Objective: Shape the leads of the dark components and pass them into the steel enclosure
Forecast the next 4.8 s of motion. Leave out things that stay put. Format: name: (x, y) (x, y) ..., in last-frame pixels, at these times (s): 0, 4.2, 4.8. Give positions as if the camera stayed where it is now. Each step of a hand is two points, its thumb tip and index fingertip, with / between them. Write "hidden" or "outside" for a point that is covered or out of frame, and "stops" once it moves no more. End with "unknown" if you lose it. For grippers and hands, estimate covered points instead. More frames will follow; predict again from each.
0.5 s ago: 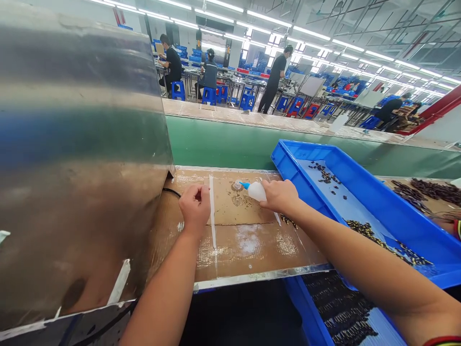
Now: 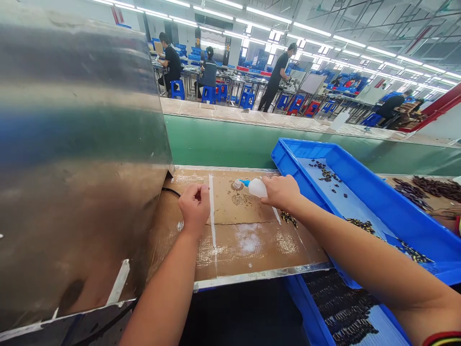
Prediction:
white squeeze bottle with blue nozzle: (258, 188) (190, 161) (190, 161)
left hand: (205, 186)/(208, 193) (245, 203)/(251, 200) (226, 192)/(228, 189)
right hand: (262, 198)/(266, 186) (254, 196)/(255, 198) (263, 181)/(261, 181)

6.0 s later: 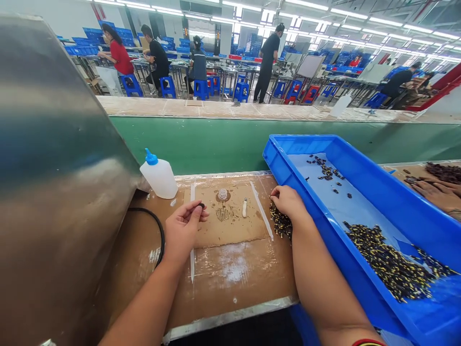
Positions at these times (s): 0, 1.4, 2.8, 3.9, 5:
small black and yellow component: hidden (233, 192) (225, 192) (227, 196) (219, 207)
left hand: (203, 206)/(200, 201) (209, 209)/(206, 208) (212, 214)/(213, 213) (214, 216)/(214, 216) (200, 205)/(198, 203)
right hand: (272, 196)/(271, 195) (235, 192)/(234, 189) (227, 192)/(225, 188) (229, 198)/(229, 195) (224, 214)/(223, 208)

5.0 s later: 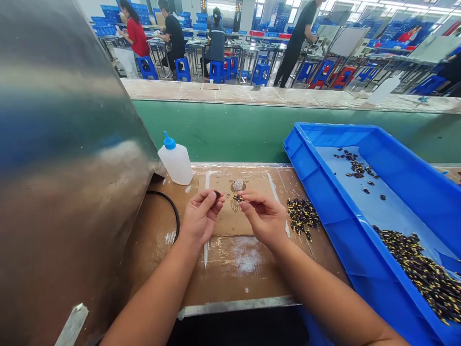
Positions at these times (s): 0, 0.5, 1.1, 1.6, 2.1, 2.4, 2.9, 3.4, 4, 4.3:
small dark flat piece: (218, 194) (251, 193) (244, 198) (243, 197) (244, 198) (246, 199) (249, 200) (252, 200) stops
small black and yellow component: (237, 198) (269, 183) (257, 193) (257, 196) stops
left hand: (217, 195)/(213, 193) (250, 195)/(252, 191) (246, 204)/(249, 200) (246, 201)/(245, 196) (248, 200)/(242, 198) (250, 202)/(243, 200) (251, 203)/(245, 202) (252, 204)/(246, 202) (252, 203)/(249, 202) (253, 206)/(253, 201)
right hand: (241, 206)/(241, 200) (268, 185)/(273, 182) (260, 195)/(261, 191) (262, 196)/(259, 194) (263, 210)/(264, 202) (261, 210)/(264, 203) (261, 212)/(264, 205) (262, 209)/(263, 203) stops

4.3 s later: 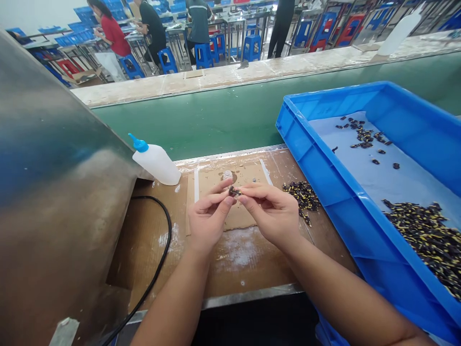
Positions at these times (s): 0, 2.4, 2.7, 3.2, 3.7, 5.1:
black cable: (167, 250) hidden hidden hidden hidden outside

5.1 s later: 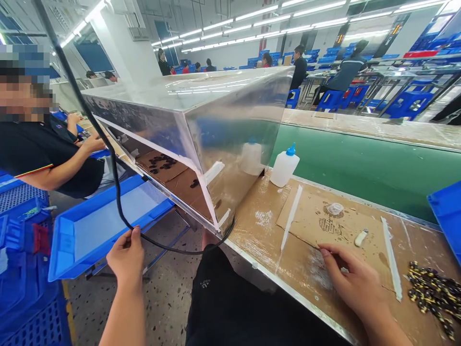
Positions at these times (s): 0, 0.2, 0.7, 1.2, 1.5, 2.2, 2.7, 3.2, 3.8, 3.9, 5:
white squeeze bottle with blue nozzle: (285, 167) (285, 167) (285, 167) (285, 167) (285, 167) (296, 163) (425, 197) (406, 210) (414, 212) (412, 210) outside
black cable: (135, 232) (144, 219) (138, 223) (309, 240) (321, 210) (318, 219) (327, 142) (293, 137) (283, 147) (273, 143) (282, 150)
left hand: (139, 229)/(134, 232) (151, 221)/(144, 221) (143, 224)/(147, 228) (302, 261)/(305, 246) (319, 217)/(312, 195) (304, 231)/(318, 206) (327, 150)/(321, 140) (323, 132)/(315, 127) (296, 168)/(290, 165) (293, 165)/(287, 161) (312, 181)/(308, 188)
right hand: (325, 252)/(321, 249) (325, 253)/(321, 249) (326, 254)/(322, 249) (338, 246)/(327, 243) (315, 195)/(316, 186) (294, 167)/(304, 164) (407, 201)/(425, 202) (389, 213)/(404, 214) (392, 215)/(403, 219) (390, 216)/(403, 219) (446, 211)/outside

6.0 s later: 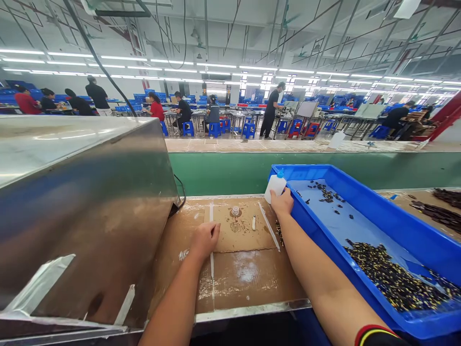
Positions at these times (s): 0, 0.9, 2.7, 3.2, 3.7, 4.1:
white squeeze bottle with blue nozzle: (275, 187) (194, 192) stops
small black and yellow component: hidden hidden hidden (283, 225) (240, 202) (239, 203)
left hand: (218, 224)/(215, 235) (216, 226)/(212, 236) (8, 329)/(33, 314) outside/(4, 319) (212, 305)/(223, 293) (233, 213)/(234, 212)
right hand: (272, 191)/(282, 189) (196, 197)/(199, 186) unknown

